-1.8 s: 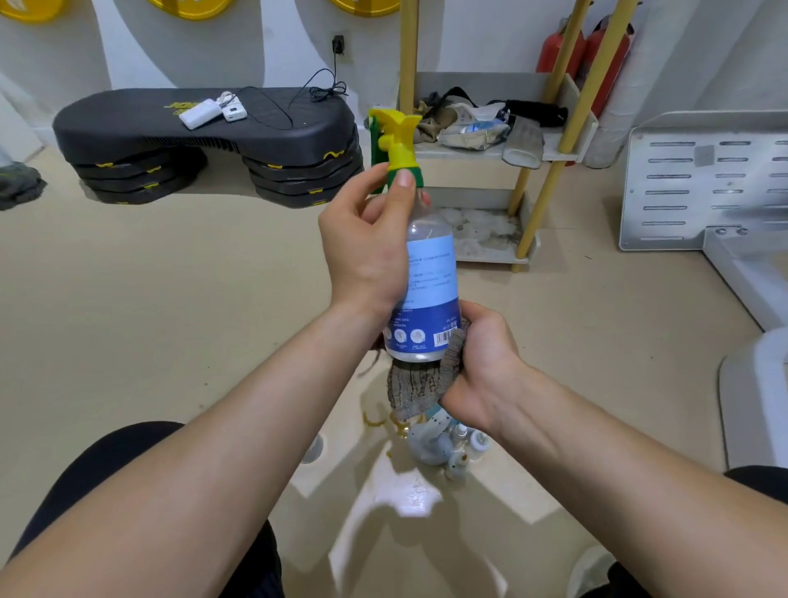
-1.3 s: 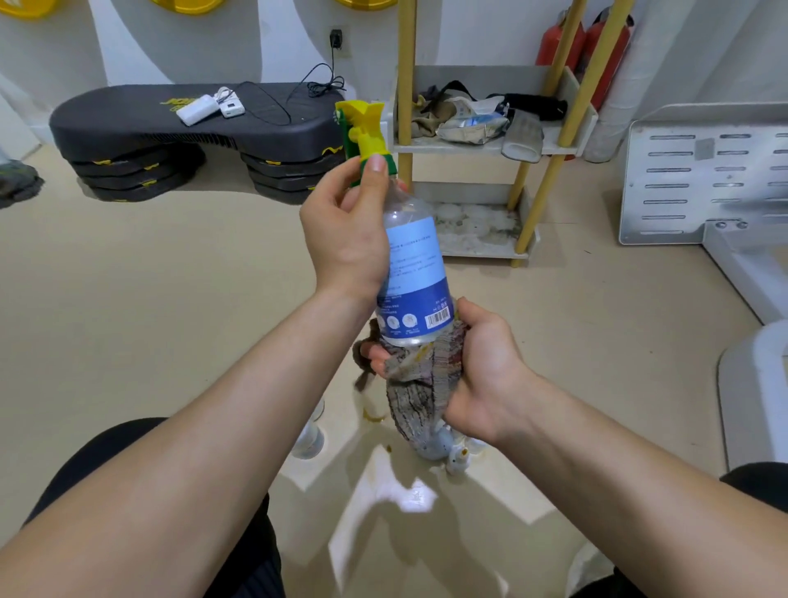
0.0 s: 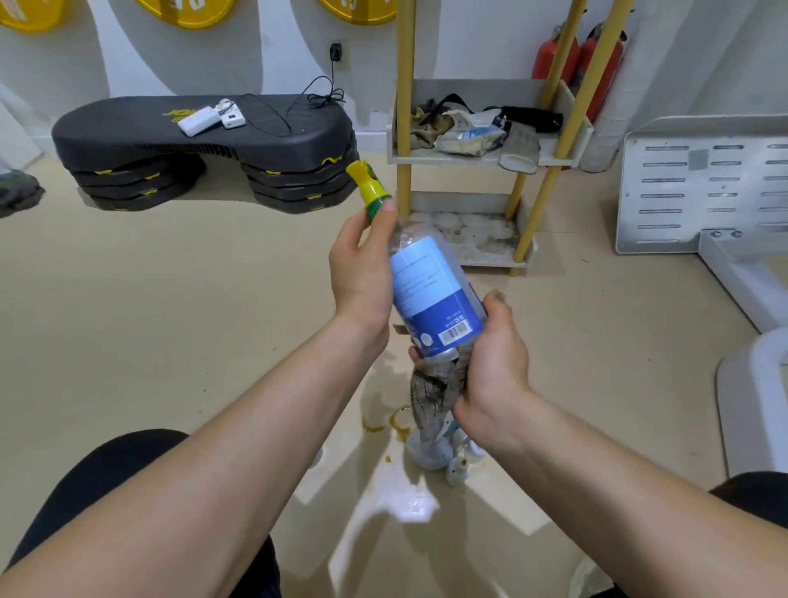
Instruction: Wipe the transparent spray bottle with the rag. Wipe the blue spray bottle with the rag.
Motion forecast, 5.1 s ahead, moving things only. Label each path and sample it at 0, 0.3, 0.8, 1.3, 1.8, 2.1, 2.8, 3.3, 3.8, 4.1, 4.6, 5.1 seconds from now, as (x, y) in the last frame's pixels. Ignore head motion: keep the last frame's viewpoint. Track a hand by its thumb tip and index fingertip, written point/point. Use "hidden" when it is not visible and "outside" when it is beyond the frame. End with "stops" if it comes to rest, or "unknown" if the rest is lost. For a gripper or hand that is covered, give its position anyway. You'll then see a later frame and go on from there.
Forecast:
transparent spray bottle with yellow-green trigger: (425, 274) (412, 278) (422, 251) (410, 264) (404, 278) (410, 279) (388, 338) (378, 397) (296, 526) (289, 523) (311, 495) (321, 484)
gray-brown striped rag: (438, 385) (460, 320) (487, 295) (455, 307) (409, 248) (445, 348) (467, 331) (447, 403) (407, 487) (372, 505) (382, 504) (415, 429)
left hand: (391, 203)/(403, 223) (425, 227)/(406, 244) (440, 236)/(431, 236) (415, 215)/(433, 240) (399, 211)/(437, 241) (396, 211)/(411, 249) (399, 305)/(373, 308) (382, 355)/(371, 342) (299, 486)/(288, 490) (285, 488)/(289, 485) (306, 478)/(311, 471) (351, 431)/(349, 406)
right hand: (480, 293)/(441, 303) (462, 292)/(445, 307) (500, 264)/(467, 277) (458, 235)/(442, 239) (418, 273)/(418, 216) (448, 286)/(420, 300) (466, 265)/(445, 283) (410, 320)/(396, 339) (355, 436)/(362, 468) (330, 461)/(344, 488) (344, 459)/(351, 483) (400, 393)/(406, 417)

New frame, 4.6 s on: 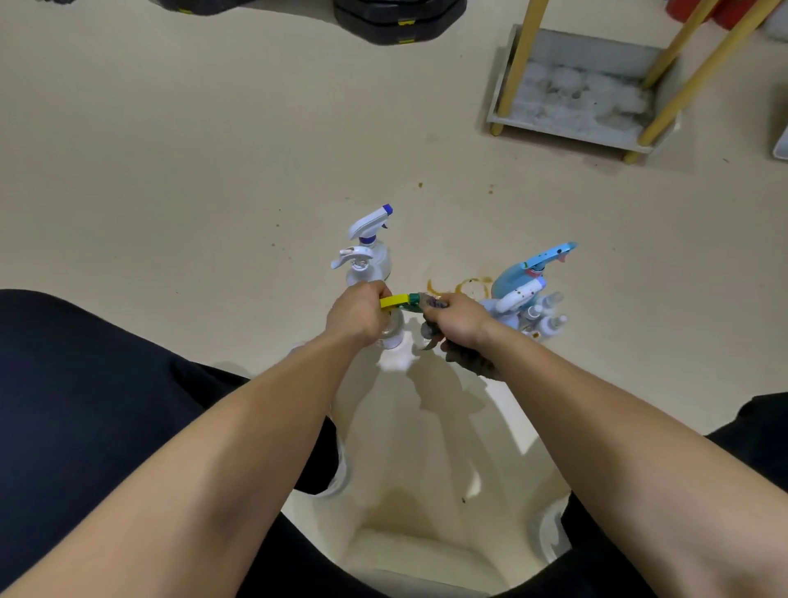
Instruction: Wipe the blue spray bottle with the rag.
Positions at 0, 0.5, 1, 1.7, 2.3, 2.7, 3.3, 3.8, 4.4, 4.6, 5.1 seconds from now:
gray-brown striped rag: (456, 348) (519, 281) (626, 297) (604, 263) (685, 95) (669, 71) outside (679, 72) (707, 66) (661, 77) (606, 57)
blue spray bottle with pink trigger: (521, 276) (521, 276) (521, 276) (549, 262) (609, 171) (605, 170) (660, 134) (679, 146) (647, 114) (641, 125) (596, 121)
left hand: (383, 312)/(388, 307) (444, 272)/(443, 249) (527, 260)/(512, 246) (546, 258)/(543, 250) (653, 116)/(650, 110) (624, 93)/(630, 107) (682, 45)/(675, 36) (649, 43)/(644, 30) (628, 2)/(636, 6) outside (552, 2)/(556, 22)
right hand: (425, 302)/(427, 325) (511, 240)/(512, 266) (640, 256)/(625, 274) (628, 232)/(607, 238) (701, 71)/(673, 80) (668, 85)/(654, 21) outside (686, 57)/outside outside (645, 59)/(656, 39) (606, 103)/(598, 46)

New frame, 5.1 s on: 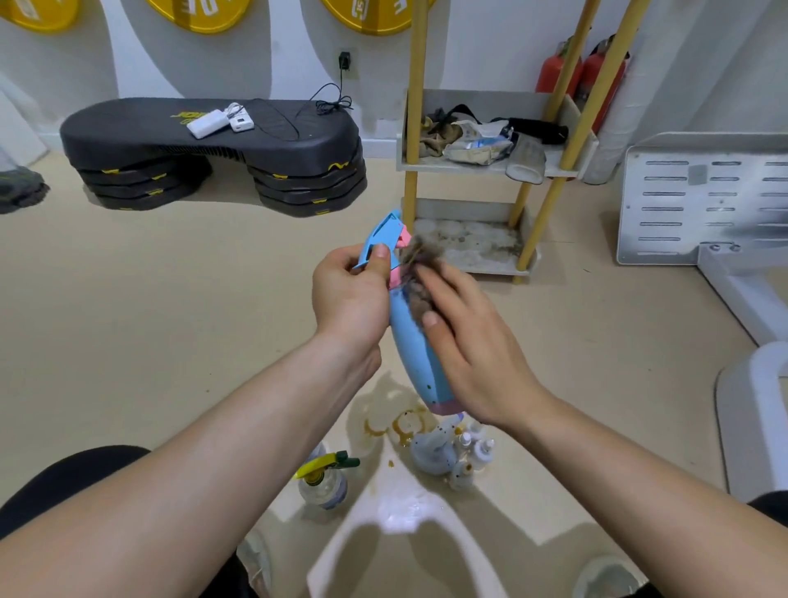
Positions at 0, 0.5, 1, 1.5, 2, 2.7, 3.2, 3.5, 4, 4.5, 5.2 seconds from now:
gray-brown striped rag: (421, 279) (398, 334) (484, 386) (464, 337) (430, 304) (450, 356) (458, 360) (480, 364) (448, 378) (479, 348) (515, 322)
blue spray bottle with pink trigger: (416, 333) (386, 288) (422, 329) (412, 294) (398, 267) (421, 287) (422, 297) (449, 308) (417, 275) (460, 314) (478, 334)
left hand: (379, 245)/(387, 253) (328, 249)/(343, 251) (367, 261)/(378, 264) (359, 219)/(388, 232) (399, 266)/(422, 276) (420, 238)/(437, 259) (426, 248)/(439, 270) (438, 259)/(451, 311) (405, 220)/(414, 254) (477, 287)/(464, 308) (503, 316)/(476, 324)
right hand: (428, 311)/(417, 269) (446, 367)/(401, 342) (452, 306)/(434, 327) (417, 362)/(454, 275) (417, 331)/(437, 263) (460, 283)/(443, 254) (461, 266)/(436, 259) (492, 268)/(461, 284) (467, 285)/(431, 288) (511, 251)/(473, 271) (530, 226)/(505, 254)

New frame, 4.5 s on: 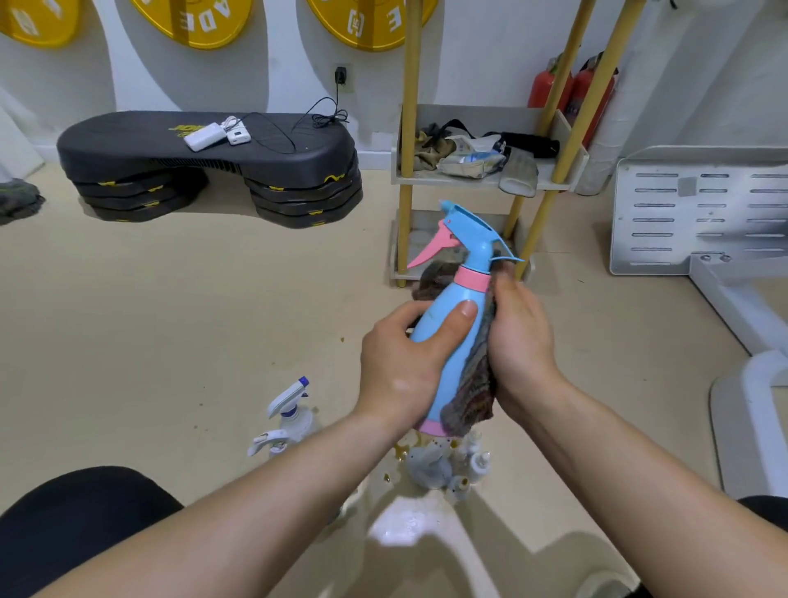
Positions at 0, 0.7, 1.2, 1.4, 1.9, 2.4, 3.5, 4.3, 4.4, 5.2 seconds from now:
gray-brown striped rag: (473, 364) (508, 337) (544, 288) (504, 272) (453, 282) (408, 321) (489, 264) (484, 278) (467, 339) (454, 305)
blue spray bottle with pink trigger: (453, 330) (471, 350) (470, 328) (459, 323) (443, 331) (462, 336) (450, 301) (438, 306) (428, 298) (426, 330)
left hand: (470, 304)/(457, 324) (495, 333)/(469, 339) (475, 366)/(460, 342) (481, 349)/(453, 330) (494, 372)/(438, 320) (468, 360)/(451, 335) (441, 279)/(459, 290) (433, 268)/(455, 286) (409, 260)/(441, 278) (438, 285)/(425, 298)
right hand: (503, 267)/(466, 287) (521, 243)/(497, 270) (599, 237)/(573, 277) (512, 264)/(482, 286) (477, 319)/(459, 287) (448, 350)/(422, 320) (503, 238)/(462, 247) (463, 271)/(436, 285) (456, 283)/(429, 298) (445, 294)/(426, 293)

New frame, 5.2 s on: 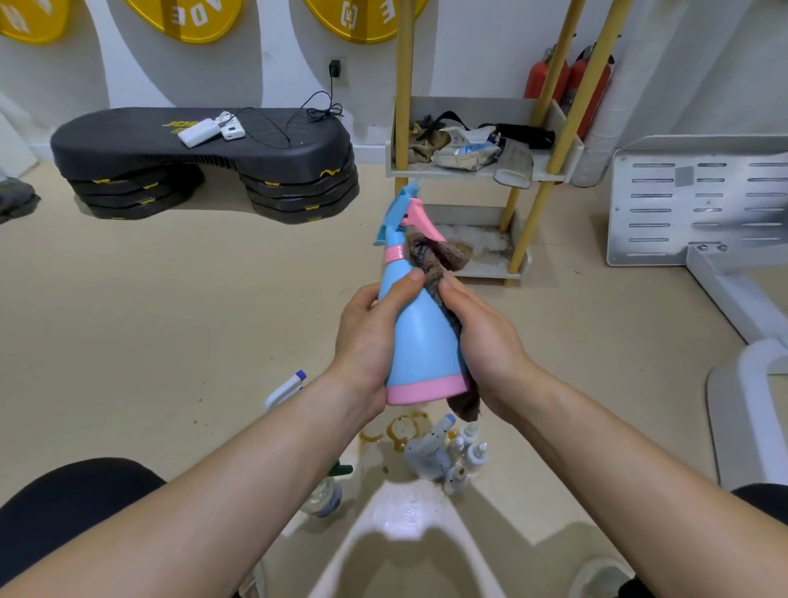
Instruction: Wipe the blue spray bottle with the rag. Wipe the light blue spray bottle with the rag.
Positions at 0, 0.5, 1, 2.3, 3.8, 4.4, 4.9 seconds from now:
gray-brown striped rag: (446, 296) (405, 399) (446, 360) (430, 455) (403, 418) (481, 391) (520, 435)
blue spray bottle with pink trigger: (419, 321) (380, 289) (357, 277) (361, 365) (336, 388) (340, 397) (340, 397)
left hand: (428, 275)/(417, 289) (345, 246)/(354, 269) (360, 242)/(330, 251) (334, 281)/(335, 283) (333, 376)/(320, 367) (400, 428)/(396, 416) (433, 440)/(426, 436)
right hand: (437, 284)/(417, 283) (448, 303)/(399, 312) (453, 301)/(431, 319) (401, 367)/(429, 399) (383, 388)/(381, 401) (471, 360)/(466, 374) (528, 402)/(509, 417)

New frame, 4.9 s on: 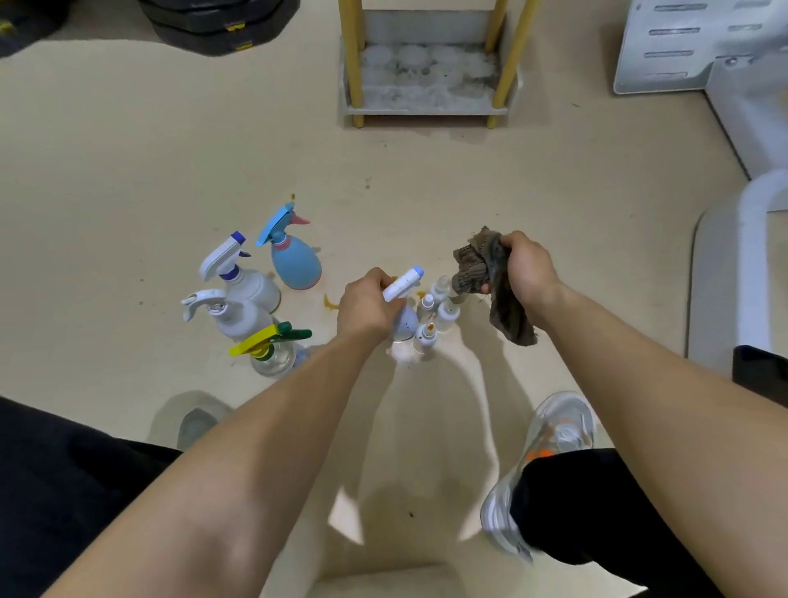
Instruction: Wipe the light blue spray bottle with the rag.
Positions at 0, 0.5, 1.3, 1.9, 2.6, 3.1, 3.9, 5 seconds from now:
gray-brown striped rag: (492, 281) (403, 127) (382, 127) (427, 103) (389, 107) (447, 74) (372, 68) outside
light blue spray bottle with white trigger: (401, 311) (383, 242) (321, 217) (320, 190) (313, 179) (376, 206) (321, 115) (325, 72)
left hand: (398, 297)/(390, 293) (394, 208)/(387, 193) (357, 127)/(338, 110) (359, 99)/(339, 67) (352, 47)/(325, 25) (361, 76)/(379, 67) (332, 4)/outside outside
right hand: (505, 243)/(481, 262) (412, 150)/(431, 189) (357, 86)/(391, 110) (420, 15)/(442, 10) (384, 55)/(367, 28) outside outside outside

